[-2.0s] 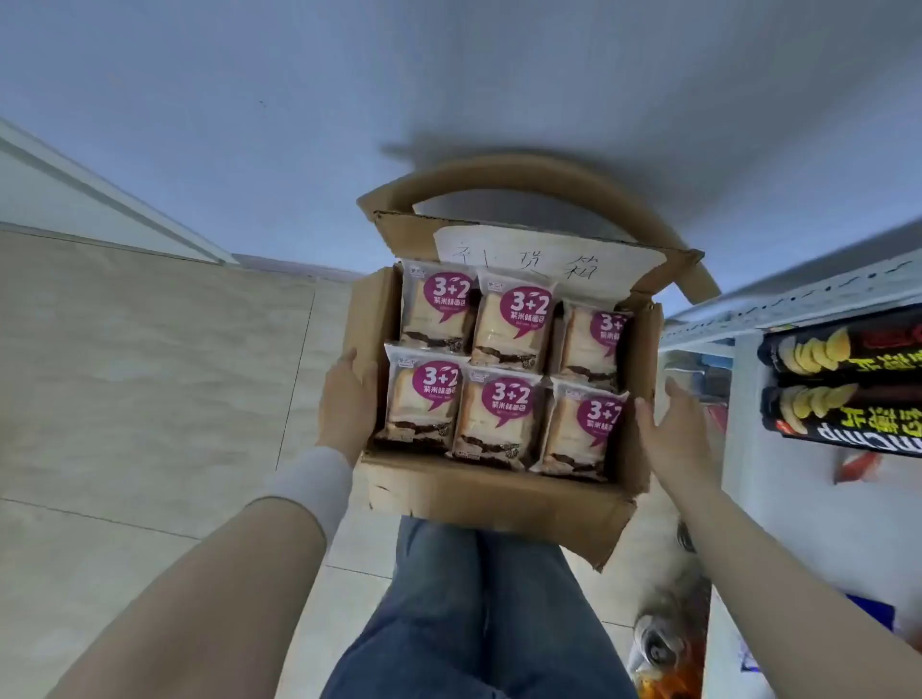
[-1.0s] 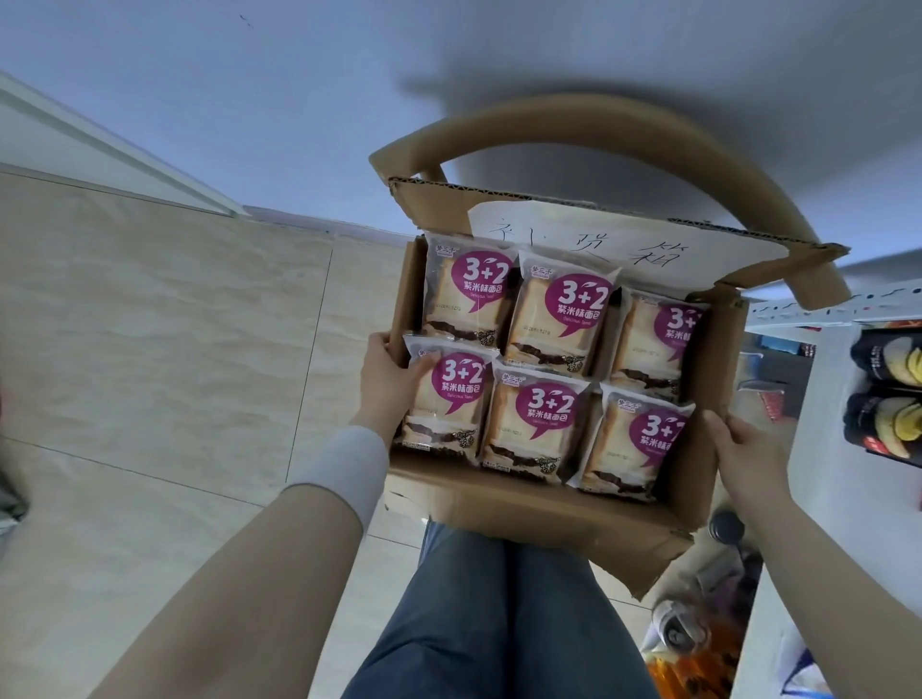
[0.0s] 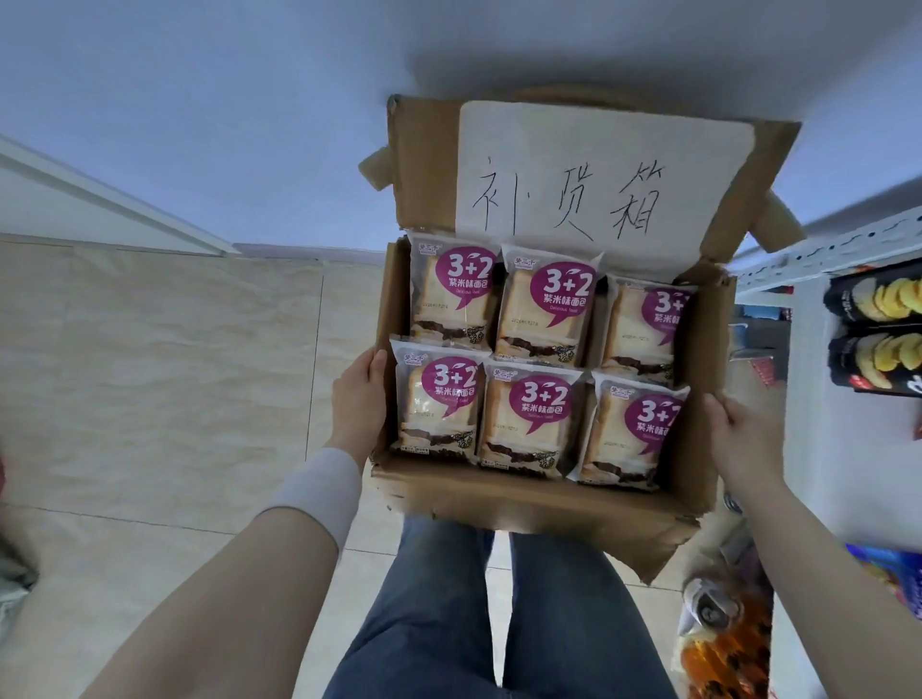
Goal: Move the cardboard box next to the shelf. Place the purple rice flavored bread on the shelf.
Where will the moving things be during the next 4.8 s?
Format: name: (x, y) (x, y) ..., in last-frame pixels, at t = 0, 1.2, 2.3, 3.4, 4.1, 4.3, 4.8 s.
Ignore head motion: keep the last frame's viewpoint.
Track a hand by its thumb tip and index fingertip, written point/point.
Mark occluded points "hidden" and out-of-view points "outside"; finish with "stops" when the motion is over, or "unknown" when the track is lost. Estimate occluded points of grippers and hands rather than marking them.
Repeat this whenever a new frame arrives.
open cardboard box with paper label: (547, 368) outside outside outside stops
purple-label 3+2 bread pack: (452, 291) outside outside outside outside outside outside
purple-label 3+2 bread pack: (439, 401) outside outside outside outside outside outside
purple-label 3+2 bread pack: (546, 304) outside outside outside outside stops
purple-label 3+2 bread pack: (527, 418) outside outside outside stops
purple-label 3+2 bread pack: (645, 329) outside outside outside stops
purple-label 3+2 bread pack: (632, 432) outside outside outside stops
left hand: (376, 352)/(391, 359) outside outside outside outside outside outside
right hand: (709, 393)/(711, 395) outside outside outside outside outside outside

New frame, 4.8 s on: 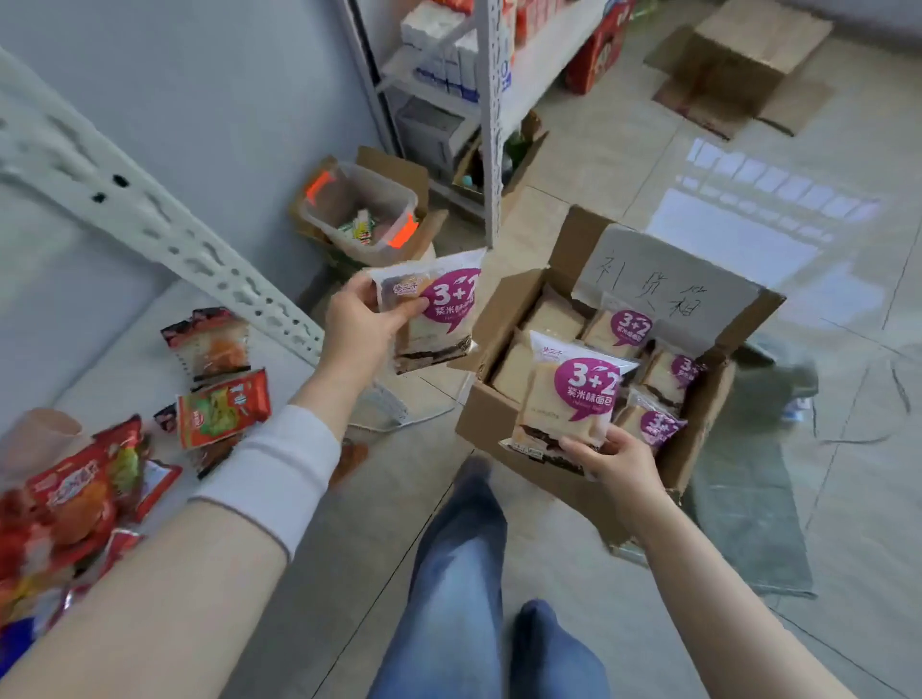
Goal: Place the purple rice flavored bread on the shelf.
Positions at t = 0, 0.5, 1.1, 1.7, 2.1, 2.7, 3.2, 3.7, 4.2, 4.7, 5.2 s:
purple-label 3+2 bread pack: (435, 310) outside outside outside outside outside stops
purple-label 3+2 bread pack: (571, 402) outside outside outside outside outside stops
purple-label 3+2 bread pack: (621, 330) (621, 330) (621, 330) (621, 330) (621, 330) (621, 330) (621, 330) (621, 330) (619, 334) (621, 326) (519, 334)
purple-label 3+2 bread pack: (580, 399) (580, 399) (580, 399) (580, 399) (580, 399) (580, 399) (580, 399) (580, 399) (578, 397) (579, 389) (673, 442)
right hand: (556, 436)/(567, 423) (171, 579)/(166, 542) outside outside outside outside (406, 483)/(420, 387) (706, 507)/(716, 479) (571, 418)/(599, 416) (568, 411)/(581, 411) (651, 493)/(663, 471)

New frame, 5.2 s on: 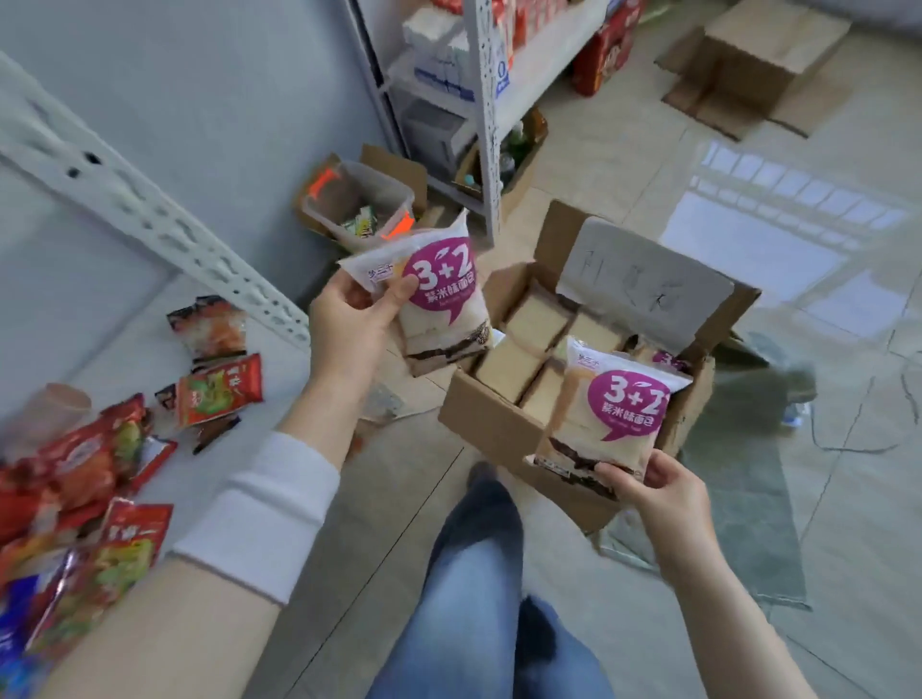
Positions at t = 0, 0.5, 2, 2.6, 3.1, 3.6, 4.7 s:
purple-label 3+2 bread pack: (432, 298) outside outside outside stops
purple-label 3+2 bread pack: (608, 418) outside outside outside stops
purple-label 3+2 bread pack: (666, 360) (666, 360) (666, 360) (666, 360) (666, 360) (666, 360) (600, 284)
purple-label 3+2 bread pack: (618, 426) (618, 426) (618, 426) (618, 426) (618, 426) (618, 426) (650, 423)
left hand: (423, 272)/(401, 262) outside outside outside (465, 445)/(480, 400) (619, 381)/(617, 354) (601, 287)/(586, 270)
right hand: (592, 470)/(607, 450) outside/(9, 405) outside outside (664, 551)/(684, 497) (624, 451)/(651, 437) (634, 468)/(649, 458)

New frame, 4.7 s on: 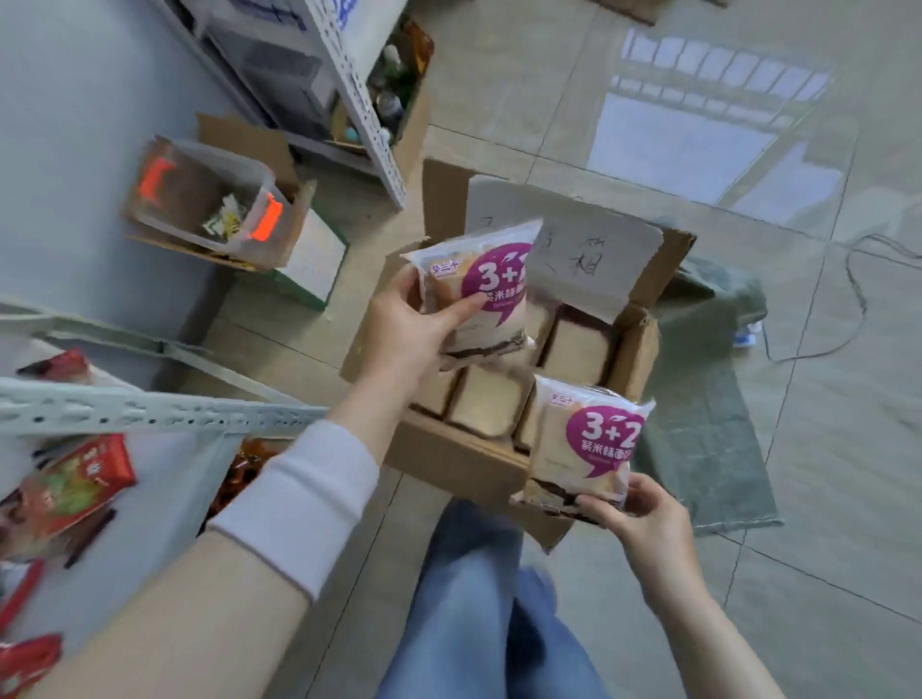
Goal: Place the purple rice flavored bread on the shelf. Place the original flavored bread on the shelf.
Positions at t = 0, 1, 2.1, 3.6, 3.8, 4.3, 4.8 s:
purple-label 3+2 bread pack: (583, 451) hidden outside stops
plain bread in clear wrapper: (494, 401) (494, 401) (494, 401) (494, 401) (494, 401) (486, 397) (508, 370)
plain bread in clear wrapper: hidden hidden hidden (556, 420) (556, 420) (550, 413) (581, 402)

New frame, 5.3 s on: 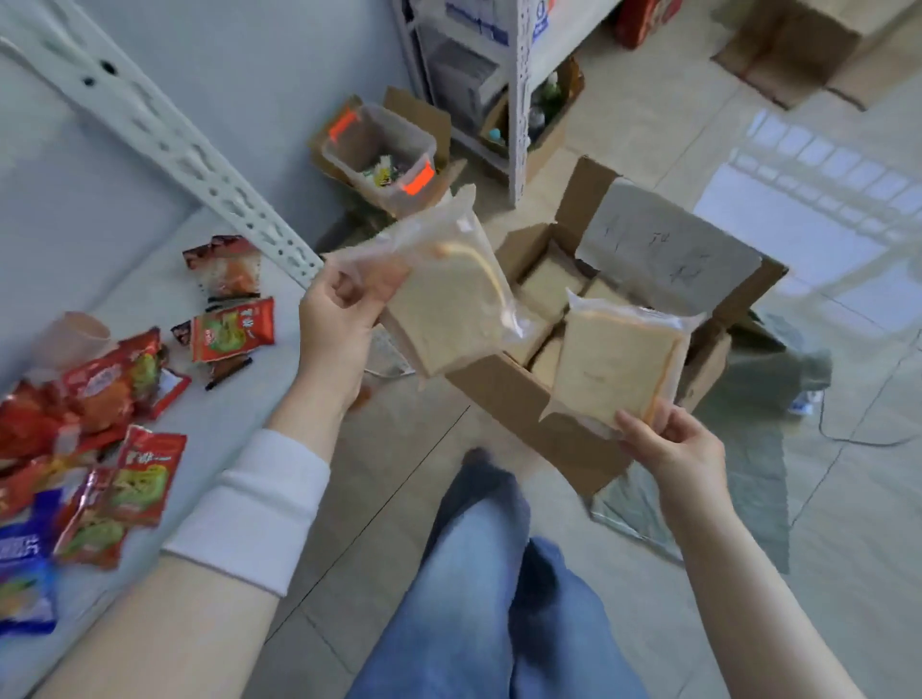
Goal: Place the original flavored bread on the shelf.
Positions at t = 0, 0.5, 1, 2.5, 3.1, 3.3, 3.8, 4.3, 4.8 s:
plain bread in clear wrapper: (444, 293) outside outside outside outside stops
plain bread in clear wrapper: (617, 365) outside outside outside outside stops
plain bread in clear wrapper with green sticker: (601, 312) (601, 312) (601, 312) (601, 312) (601, 312) (601, 312) (601, 312) (601, 312) (619, 319)
left hand: (405, 266)/(382, 259) outside outside outside outside outside (477, 438)/(490, 403) (593, 310)/(587, 288) (617, 309)/(604, 292)
right hand: (614, 410)/(624, 396) outside outside outside outside (81, 405)/(90, 319) (593, 525)/(614, 494) (576, 380)/(598, 383) (556, 378)/(575, 397)

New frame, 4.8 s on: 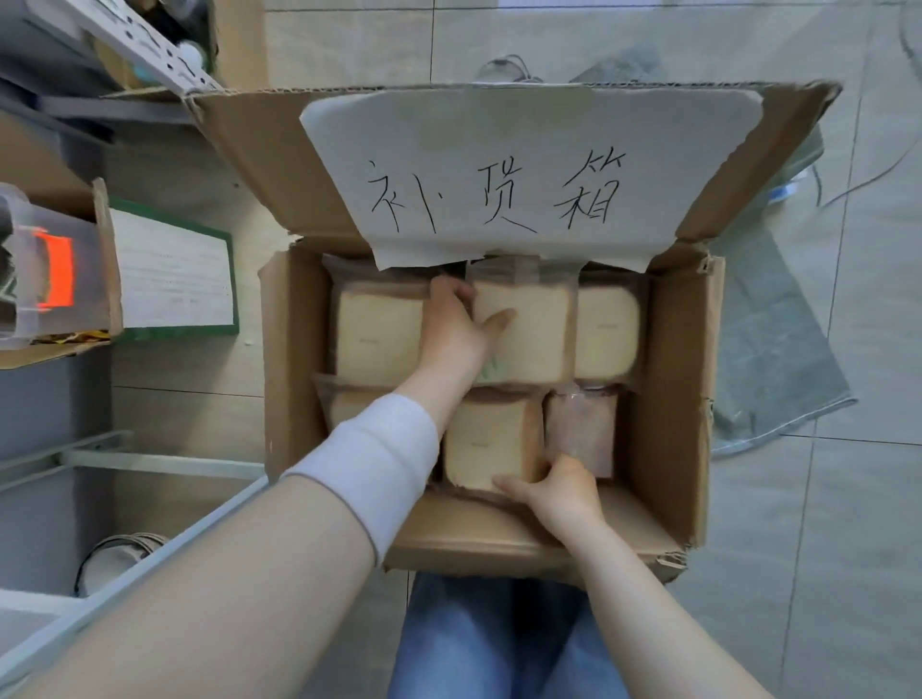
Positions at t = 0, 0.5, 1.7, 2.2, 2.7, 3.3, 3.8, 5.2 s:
plain bread in clear wrapper with green sticker: (521, 329) (505, 367) hidden hidden hidden hidden hidden hidden
plain bread in clear wrapper: (490, 442) (552, 494) hidden hidden hidden hidden hidden hidden
plain bread in clear wrapper with green sticker: (377, 336) (377, 336) (377, 336) (377, 336) (377, 336) (377, 336) (377, 336) (393, 359)
plain bread in clear wrapper: (350, 406) (350, 406) (350, 406) (350, 406) (350, 406) (350, 406) (350, 406) (443, 441)
left hand: (507, 309)/(469, 295) (499, 332)/(463, 306) unknown
right hand: (491, 475)/(532, 456) (557, 504)/(578, 520) unknown

